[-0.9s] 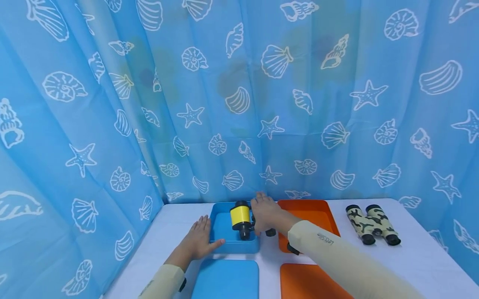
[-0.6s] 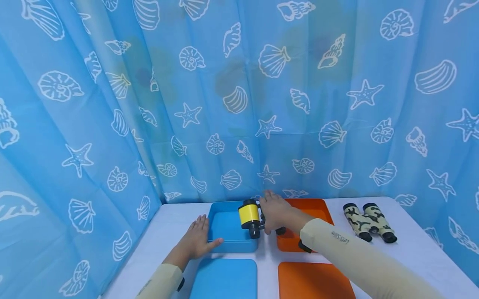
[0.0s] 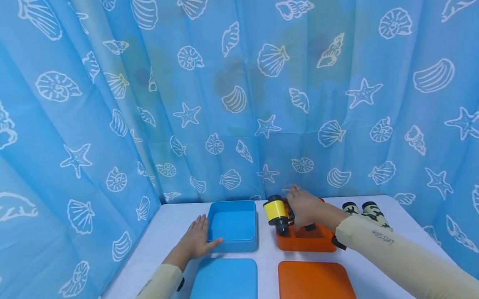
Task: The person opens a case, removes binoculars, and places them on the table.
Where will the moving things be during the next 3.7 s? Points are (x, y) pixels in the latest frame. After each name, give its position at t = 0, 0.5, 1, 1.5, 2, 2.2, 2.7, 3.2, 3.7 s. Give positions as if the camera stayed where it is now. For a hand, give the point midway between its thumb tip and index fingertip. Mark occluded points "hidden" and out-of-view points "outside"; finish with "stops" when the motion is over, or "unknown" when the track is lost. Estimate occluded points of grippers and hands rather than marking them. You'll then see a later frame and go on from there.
yellow and black binoculars: (287, 214) (304, 216) (324, 220) (343, 229) (362, 241) (371, 247) (384, 261) (394, 274) hidden
right hand: (291, 210) (308, 213) (326, 218) (344, 229) (361, 240) (369, 246) (382, 260) (391, 272) unknown

